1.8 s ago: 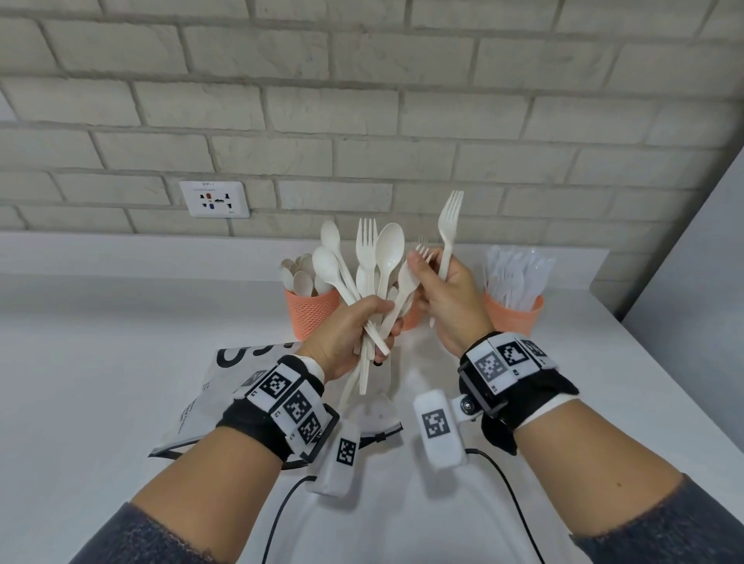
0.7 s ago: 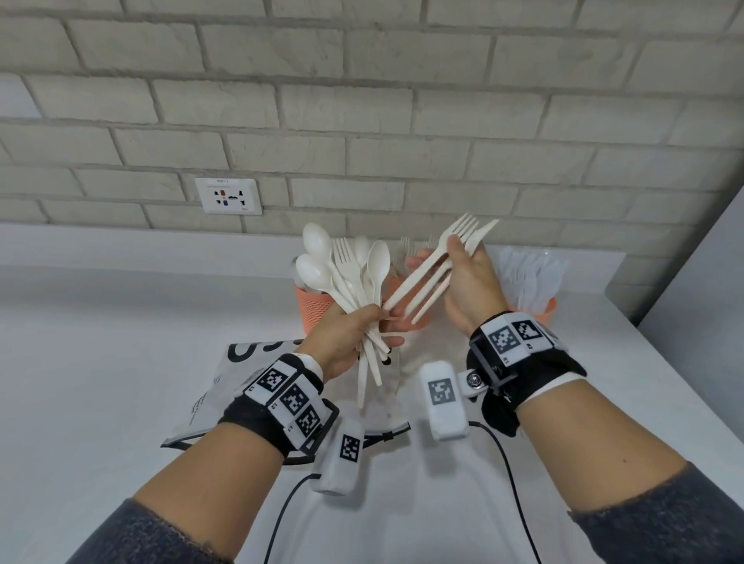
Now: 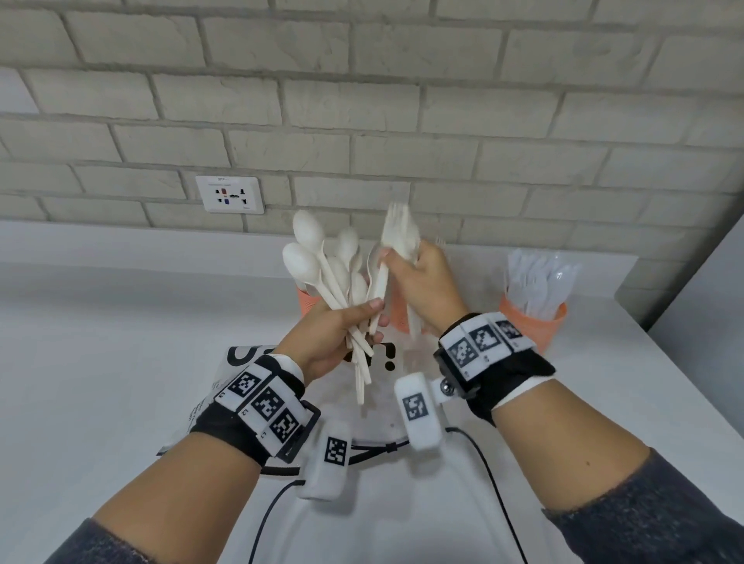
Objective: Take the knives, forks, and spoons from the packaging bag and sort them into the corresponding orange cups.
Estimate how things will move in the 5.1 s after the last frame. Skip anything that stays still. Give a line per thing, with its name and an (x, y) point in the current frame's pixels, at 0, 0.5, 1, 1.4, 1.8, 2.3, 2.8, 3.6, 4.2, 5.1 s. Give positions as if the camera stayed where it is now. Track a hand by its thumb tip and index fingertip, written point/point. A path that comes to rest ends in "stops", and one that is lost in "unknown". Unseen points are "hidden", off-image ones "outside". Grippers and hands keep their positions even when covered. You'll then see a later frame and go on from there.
bunch of white plastic spoons: (339, 293) (327, 263) (329, 266) (337, 268) (329, 280) (326, 260) (402, 212) (368, 227) (352, 226) (332, 263)
bunch of white plastic forks: (398, 262) (435, 228) (408, 261) hidden hidden hidden hidden hidden hidden hidden
white plastic fork: hidden hidden (350, 244) (362, 246) (453, 203) hidden hidden hidden hidden hidden
left hand: (382, 303)/(384, 297) (364, 276)/(365, 274) (365, 285)/(369, 273) (373, 284)/(376, 286) (367, 292)/(366, 288) (365, 272)/(358, 262) (321, 233)/(302, 205) (332, 292)/(319, 250) (316, 283)/(318, 259) (349, 289)/(322, 236)
right hand: (383, 245)/(380, 251) (427, 220)/(445, 198) (407, 232)/(407, 235) (362, 221)/(360, 238) (468, 176)/(463, 185) (348, 235)/(376, 200) (378, 197)/(390, 191) (343, 218)/(363, 207) (323, 216)/(345, 196) (332, 228)/(329, 224)

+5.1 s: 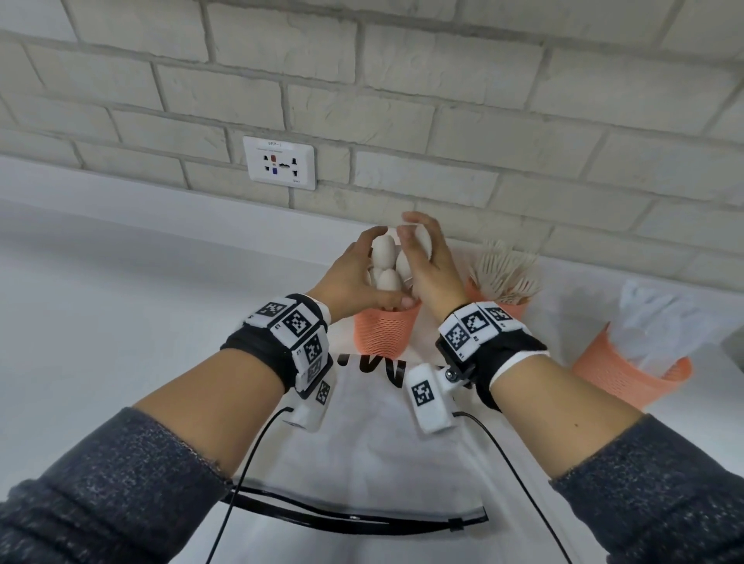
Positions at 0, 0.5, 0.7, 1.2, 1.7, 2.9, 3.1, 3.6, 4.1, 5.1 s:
white zip packaging bag with black lettering: (363, 444) (363, 444) (363, 444) (347, 456) (370, 534) (391, 465) stops
bunch of white plastic spoons: (395, 265) (391, 280) (390, 286) stops
white plastic knife: hidden hidden hidden hidden hidden (484, 493) (505, 504) (503, 417) (566, 407) hidden
white plastic spoon: hidden hidden hidden hidden hidden hidden hidden (483, 421) (543, 373) (525, 306)
white plastic fork: hidden hidden hidden hidden hidden hidden hidden (467, 414) (519, 373) (543, 319)
left hand: (413, 302)/(385, 228) (399, 277)/(395, 235) (396, 298)/(394, 247) (302, 393)/(279, 404) (360, 446)/(334, 462) outside/(373, 468) (457, 520)/(426, 368) (491, 415)/(517, 446) (544, 397)/(575, 411) (546, 347)/(549, 314)
right hand: (405, 224)/(401, 217) (397, 256)/(399, 235) (401, 250)/(416, 204) (369, 531)/(331, 506) (358, 480)/(353, 425) (529, 532)/(483, 510) (520, 512)/(485, 508) (530, 408)/(537, 326) (602, 350)/(595, 345) (523, 309)/(541, 330)

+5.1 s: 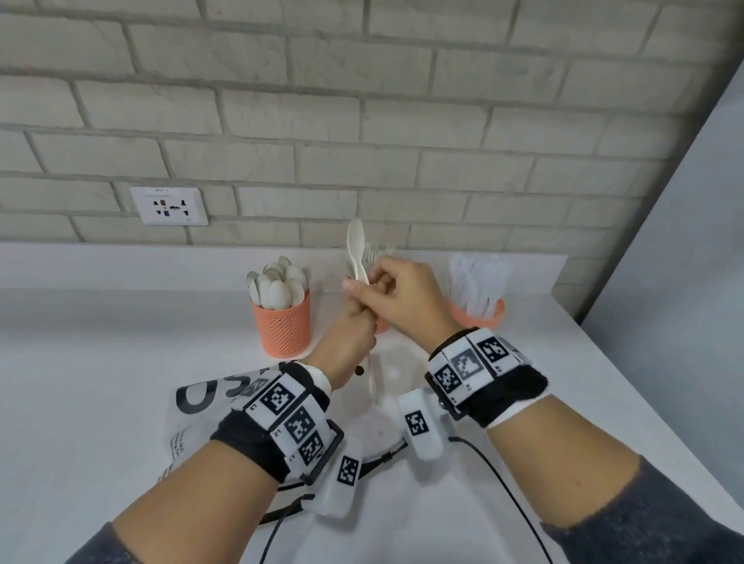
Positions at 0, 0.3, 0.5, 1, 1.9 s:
white plastic spoon: (362, 279) (330, 274) (301, 257) (293, 261) hidden
white plastic fork: (372, 285) (392, 285) (418, 234) hidden hidden
left hand: (376, 303)/(382, 283) (361, 287)/(353, 281) (306, 280)/(326, 278) (294, 280)/(314, 283) (291, 313)/(250, 261)
right hand: (353, 279)/(371, 292) (401, 231)/(397, 231) (443, 208)/(436, 202) (353, 226)/(359, 203) (272, 281)/(279, 255)

